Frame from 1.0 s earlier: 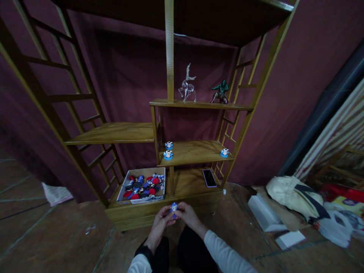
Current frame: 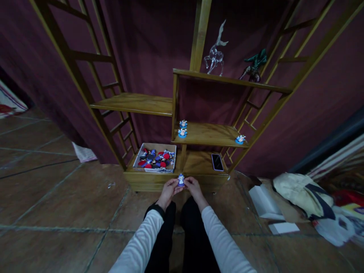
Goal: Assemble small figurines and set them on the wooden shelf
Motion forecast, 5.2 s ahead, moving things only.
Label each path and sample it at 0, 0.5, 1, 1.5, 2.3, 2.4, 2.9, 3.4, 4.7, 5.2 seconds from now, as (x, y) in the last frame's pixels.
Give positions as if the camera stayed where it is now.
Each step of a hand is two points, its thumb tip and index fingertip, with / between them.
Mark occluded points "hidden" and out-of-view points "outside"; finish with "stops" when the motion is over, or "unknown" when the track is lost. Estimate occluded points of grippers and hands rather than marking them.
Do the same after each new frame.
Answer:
purple and white figurine: (181, 180) (181, 182) (181, 182) (182, 182) (184, 182) (184, 182) (186, 182) (187, 182) (185, 181) (198, 171)
left hand: (180, 181)/(180, 181) (180, 181)/(180, 182) (179, 181)/(180, 182) (182, 186)/(182, 182) (180, 190)/(181, 182) (179, 191)/(181, 182) (179, 191)/(183, 180) (179, 191)/(183, 181) (187, 188)/(185, 182) (186, 182)/(185, 178)
right hand: (184, 180)/(184, 182) (184, 182)/(184, 184) (184, 183)/(183, 177) (184, 182)/(183, 178) (183, 184)/(183, 179) (183, 184)/(183, 179) (185, 185)/(184, 179) (185, 186)/(185, 180) (187, 182)/(186, 176) (198, 171)/(197, 168)

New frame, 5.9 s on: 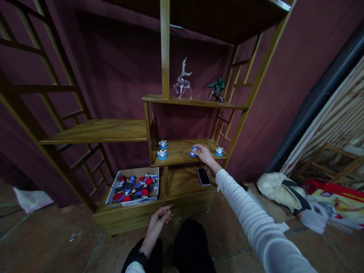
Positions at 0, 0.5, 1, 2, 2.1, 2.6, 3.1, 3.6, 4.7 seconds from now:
purple and white figurine: (194, 152) (193, 153) (185, 151) (177, 153) stops
right hand: (193, 152)/(193, 147) (193, 153)/(192, 148) (185, 150)/(183, 146) (177, 152)/(175, 149) (176, 152)/(175, 149) (176, 159)/(176, 149) stops

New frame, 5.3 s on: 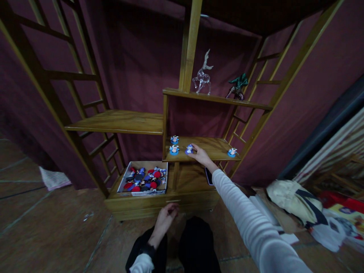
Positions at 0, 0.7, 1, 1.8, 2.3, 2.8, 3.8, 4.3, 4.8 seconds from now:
left hand: (179, 210)/(180, 207) (178, 210)/(179, 208) (177, 211)/(178, 207) (132, 186)/(126, 187) (127, 179)/(121, 179) (119, 180)/(115, 179) (114, 180)/(110, 178) stops
right hand: (189, 155)/(190, 144) (189, 155)/(191, 144) (190, 154)/(192, 144) (160, 192)/(153, 188) (156, 176)/(153, 170) (157, 179)/(153, 177) (151, 173)/(149, 174) (148, 177)/(143, 180) (136, 181)/(138, 176)

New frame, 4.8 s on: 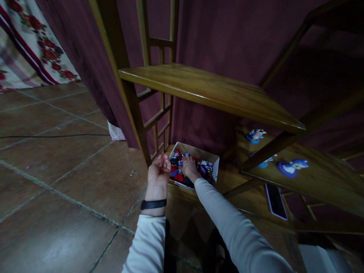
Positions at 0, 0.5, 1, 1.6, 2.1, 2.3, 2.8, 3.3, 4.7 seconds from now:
purple and white figurine: (180, 163) (180, 163) (187, 159) (213, 191) (214, 186) (212, 181) (215, 180) (217, 180) (218, 195)
round red figurine base: hidden hidden hidden (172, 170) (180, 167) (195, 170) hidden hidden hidden
left hand: (164, 160)/(161, 155) (167, 162)/(164, 156) (166, 161)/(164, 155) (186, 175)/(183, 176) (188, 172)/(185, 169) (196, 174)/(193, 170) (183, 170)/(181, 165) (199, 172)/(206, 164) (212, 195)/(208, 194)
right hand: (180, 166)/(182, 160) (186, 163)/(185, 162) (187, 163)/(188, 161) (211, 191)/(209, 188) (214, 183)/(211, 180) (212, 181)/(211, 176) (213, 179)/(213, 175) (215, 180)/(215, 175) (215, 195)/(216, 187)

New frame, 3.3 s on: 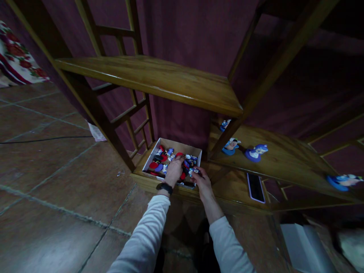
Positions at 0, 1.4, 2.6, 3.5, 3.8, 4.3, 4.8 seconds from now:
purple and white figurine: (195, 172) (193, 184) (190, 191) (195, 214) (196, 225) (201, 230) (204, 234)
round purple figurine base: hidden (185, 186) (184, 194) (191, 222) (192, 234) (197, 239) (196, 240)
left hand: (180, 166)/(188, 158) (187, 186)/(185, 186) (187, 192)/(185, 194) (190, 213)/(189, 213) (191, 229)/(189, 227) (198, 232)/(196, 229) (205, 250)/(203, 239)
right hand: (193, 172)/(195, 168) (191, 187)/(193, 179) (192, 193)/(191, 186) (195, 221)/(196, 208) (197, 237)/(197, 221) (203, 237)/(203, 231) (205, 240)/(204, 235)

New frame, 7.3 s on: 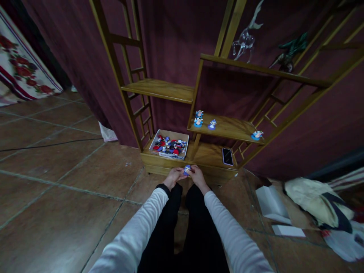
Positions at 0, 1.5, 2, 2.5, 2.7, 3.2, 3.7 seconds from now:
left hand: (185, 170)/(185, 170) (187, 171)/(185, 170) (188, 176)/(184, 169) (190, 176)/(187, 171) (189, 176)/(187, 169) (187, 175)/(187, 166) (189, 172)/(186, 166)

